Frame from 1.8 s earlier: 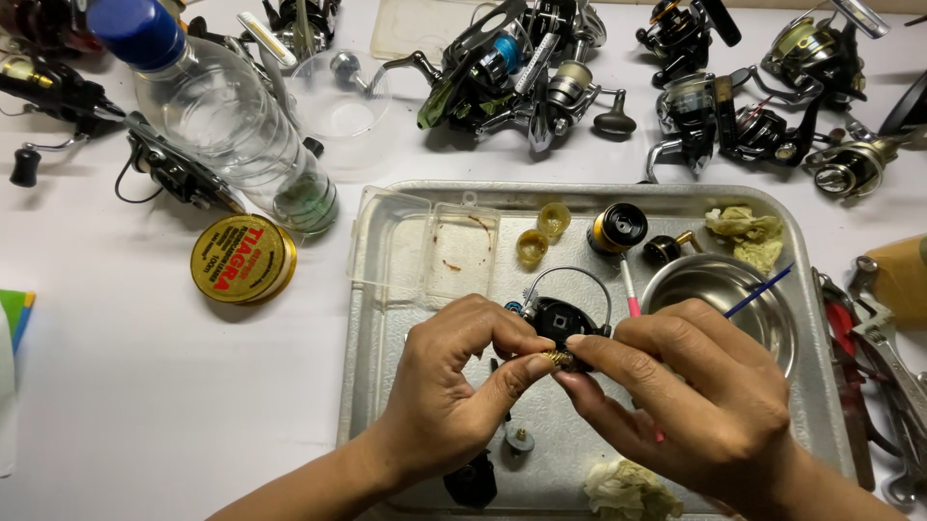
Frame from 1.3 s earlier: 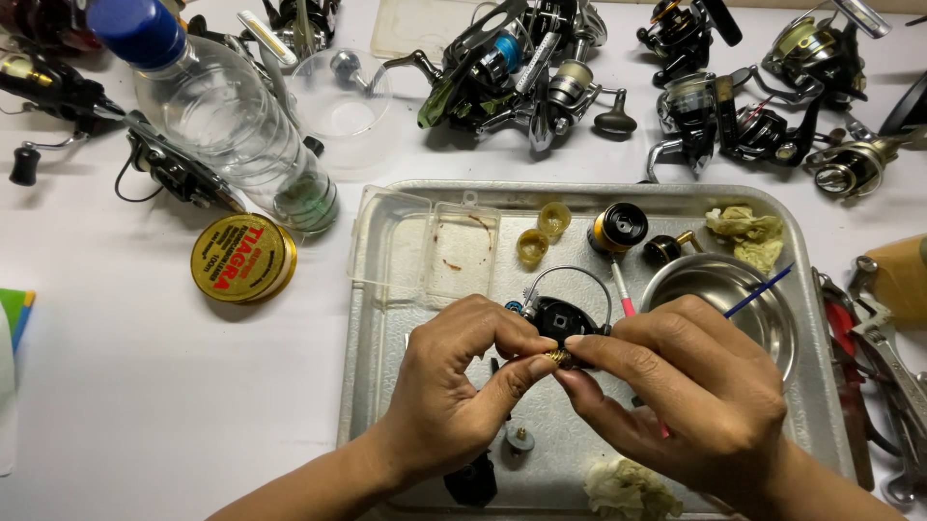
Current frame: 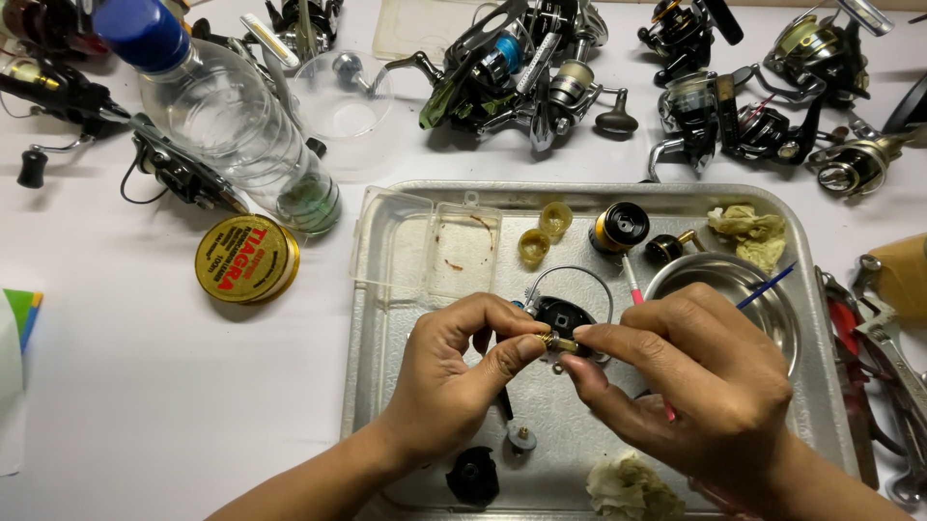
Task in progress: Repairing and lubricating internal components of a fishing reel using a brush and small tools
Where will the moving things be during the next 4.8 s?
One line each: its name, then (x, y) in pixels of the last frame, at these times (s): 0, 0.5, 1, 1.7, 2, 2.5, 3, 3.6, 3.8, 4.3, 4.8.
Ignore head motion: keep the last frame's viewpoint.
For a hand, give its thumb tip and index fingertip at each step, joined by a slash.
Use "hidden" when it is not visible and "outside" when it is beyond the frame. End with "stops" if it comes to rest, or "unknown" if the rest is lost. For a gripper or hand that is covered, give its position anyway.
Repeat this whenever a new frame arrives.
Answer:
brass pinion gear with bearing: (561, 344) (568, 348) (568, 352) (570, 359) (569, 358) (556, 325) (554, 330) (552, 338) (553, 343) (557, 333) (564, 335)
pink-handled brush: (646, 321) (648, 317) (722, 333) (663, 361) (665, 356) (685, 377) (644, 382) (656, 372) (651, 381) (688, 348) (745, 337)
left hand: (539, 342)/(540, 341) (544, 341)/(548, 341) (547, 342)/(550, 346) (551, 348)/(553, 355) (550, 349)/(553, 355) (529, 322)/(535, 322) (532, 327)/(538, 327) (534, 330)/(542, 332) (537, 334)/(543, 335) (533, 327)/(538, 329) (537, 335)/(536, 337)
right hand: (565, 351)/(585, 331) (567, 357)/(593, 332) (820, 349)/(839, 325) (710, 378)/(715, 385) (712, 368)/(715, 374) (722, 392)/(735, 386) (641, 418)/(650, 409) (682, 411)/(650, 405) (692, 416)/(669, 418) (730, 357)/(746, 355) (751, 343)/(785, 319)

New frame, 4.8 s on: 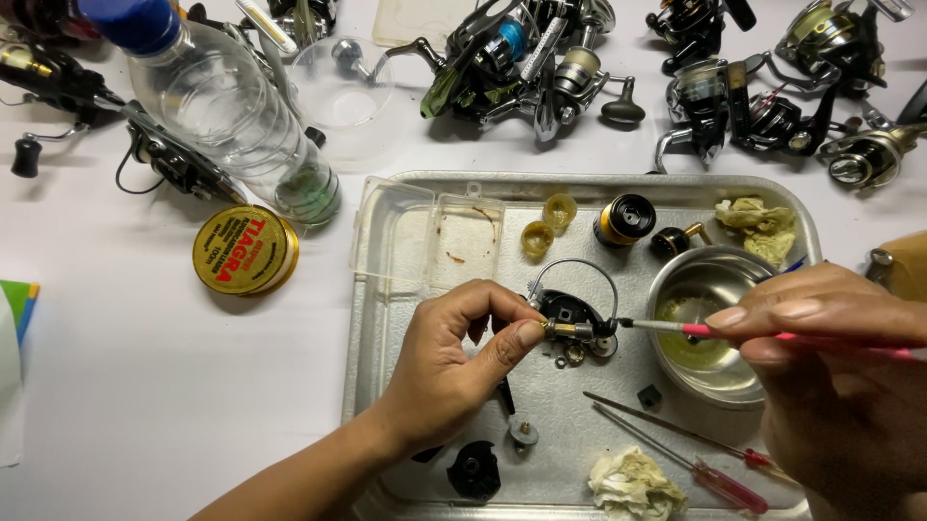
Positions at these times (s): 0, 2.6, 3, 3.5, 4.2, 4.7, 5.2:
brass pinion gear with bearing: (566, 330) (580, 341) (579, 340) (578, 348) (563, 343) (560, 338) (559, 335)
pink-handled brush: (753, 334) hidden hidden hidden (670, 225) (592, 222) (589, 217)
left hand: (538, 330)/(538, 332) (556, 343)/(550, 342) (555, 341)/(549, 341) (554, 345)/(551, 346) (539, 337)/(535, 340) (535, 331)/(534, 336) (535, 327)/(534, 335)

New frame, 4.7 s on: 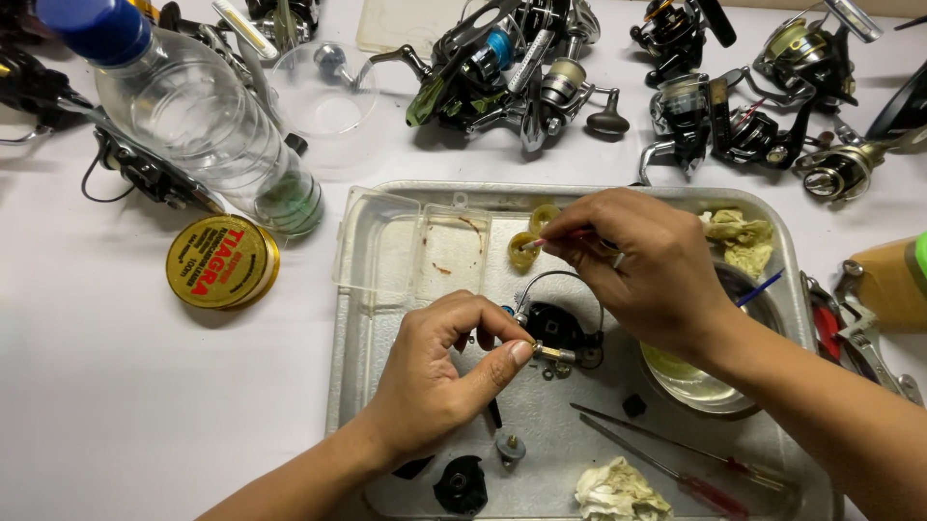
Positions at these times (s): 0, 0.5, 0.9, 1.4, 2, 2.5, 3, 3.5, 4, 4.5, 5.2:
brass pinion gear with bearing: (552, 353) (551, 350) (553, 349) (562, 361) (565, 367) (568, 370) (571, 372) (570, 383) (561, 390) stops
pink-handled brush: (582, 236) (579, 231) (728, 267) (705, 354) (680, 400) (684, 375) (689, 363) (700, 365) (696, 364) (683, 370) (690, 385)
left hand: (526, 347)/(525, 351) (527, 343)/(525, 350) (528, 344)/(525, 347) (539, 353)/(535, 356) (541, 360)/(538, 363) (547, 367)/(545, 360) (548, 369)/(550, 360) (549, 366)/(544, 369) (545, 361)/(532, 375) stops
right hand: (548, 245)/(549, 229) (546, 240)/(552, 227) (743, 253)/(762, 207) (736, 358)/(753, 304) (686, 401)/(682, 379) (696, 372)/(700, 357) (689, 360)/(707, 342) (720, 362)/(743, 340) (709, 369)/(737, 327) (687, 365)/(706, 346) (696, 384)/(712, 367)

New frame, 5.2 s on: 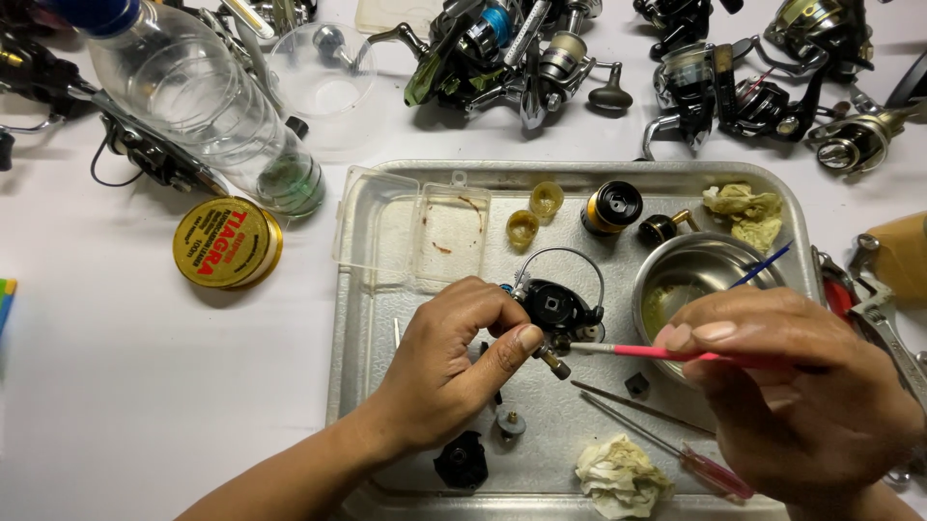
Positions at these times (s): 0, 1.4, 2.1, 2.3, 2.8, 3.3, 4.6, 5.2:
brass pinion gear with bearing: (553, 362) (565, 360) (568, 363) (566, 362) (547, 337) (553, 346) (570, 359) (564, 332)
pink-handled brush: (684, 355) (698, 338) (693, 339) (699, 322) (739, 317) (682, 305) (663, 300) (761, 295)
left hand: (535, 331)/(526, 351) (548, 346)/(553, 339) (551, 348)/(559, 346) (548, 349)/(555, 344) (522, 326)/(527, 316) (528, 337)/(524, 333) (558, 361)/(551, 352) (540, 333)/(537, 326)
right hand: (691, 354)/(706, 336) (711, 344)/(720, 313) (716, 343)/(731, 312) (709, 320)/(725, 298) (684, 385)/(655, 362) (576, 361)/(587, 335) (581, 368)/(588, 345) (717, 327)/(720, 316)

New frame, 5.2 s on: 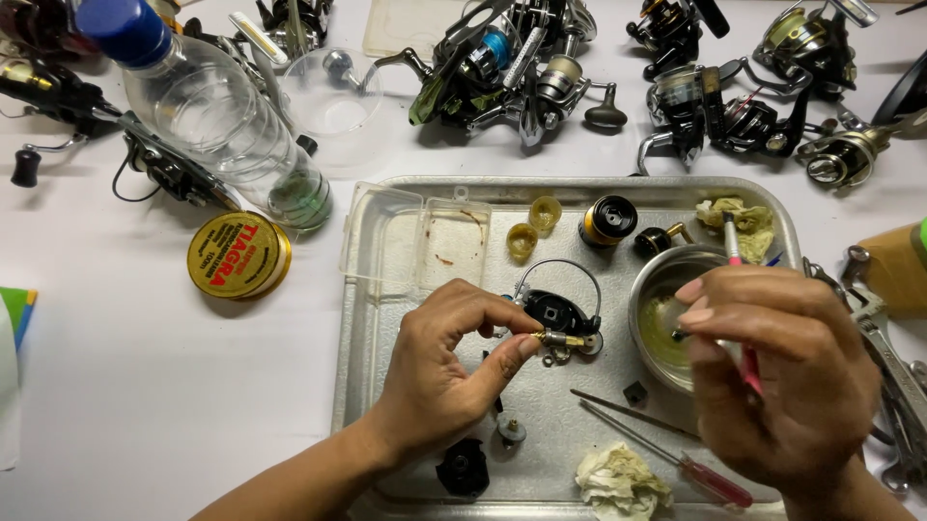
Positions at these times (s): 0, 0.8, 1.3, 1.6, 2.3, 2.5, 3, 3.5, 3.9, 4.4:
brass pinion gear with bearing: (559, 339) (558, 335) (564, 356) (566, 360) (563, 357) (564, 356) (565, 355) (566, 358) (559, 348) (569, 368)
pink-handled brush: (742, 301) (744, 338) (695, 348) (683, 363) (657, 389) (665, 381) (654, 401) (691, 367) (644, 358) (615, 357)
left hand: (536, 339)/(534, 333) (534, 333)/(534, 329) (546, 350)/(546, 344) (548, 354)/(548, 348) (546, 350)/(545, 347) (548, 351)/(549, 346) (547, 352)/(548, 344) (548, 353)/(549, 344) (537, 346)/(536, 336) (548, 366)/(550, 356)
right hand: (702, 332)/(704, 321) (850, 355)/(783, 334) (688, 361)/(713, 341) (665, 370)/(687, 359) (655, 398)/(664, 396) (675, 391)/(685, 389) (640, 422)/(659, 408) (665, 367)/(696, 359) (630, 377)/(622, 351) (605, 373)/(595, 353)

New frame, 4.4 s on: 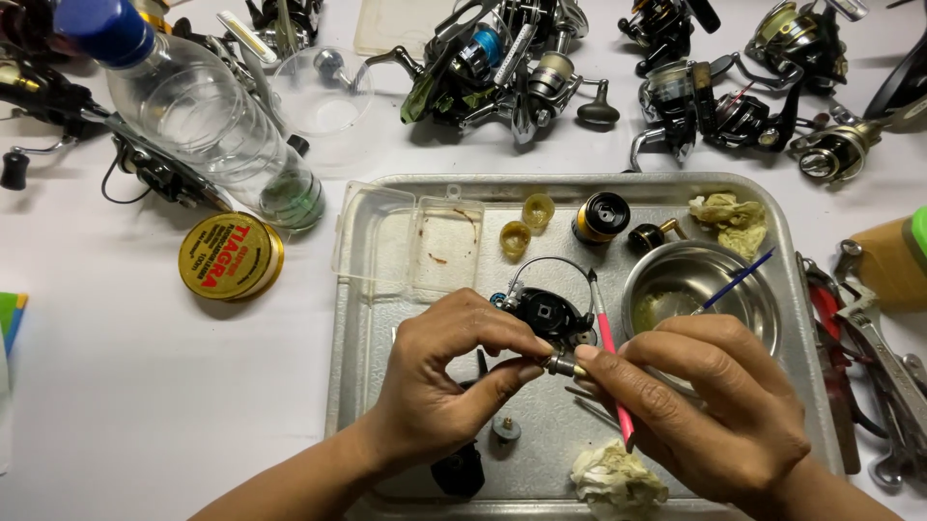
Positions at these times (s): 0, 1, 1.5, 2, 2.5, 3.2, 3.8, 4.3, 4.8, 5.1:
brass pinion gear with bearing: (563, 366) (551, 351) (547, 355) (545, 354) (549, 350) (554, 358) (554, 358) (555, 363) stops
pink-handled brush: (610, 355) (642, 258) (565, 247) (563, 241) (690, 225) (672, 347) (630, 407) (673, 368) (663, 390) (681, 370)
left hand: (543, 364)/(545, 353) (529, 349)/(532, 341) (529, 352)/(526, 351) (527, 351)/(524, 350) (531, 348)/(527, 340) (536, 356)/(536, 346) stops
right hand: (600, 370)/(590, 350) (633, 269)/(631, 245) (528, 244)/(531, 235) (515, 245)/(517, 239) (680, 222)/(704, 192) (675, 364)/(686, 333) (653, 454)/(633, 428) (697, 373)/(707, 364) (668, 405)/(674, 389) (707, 376)/(714, 362)

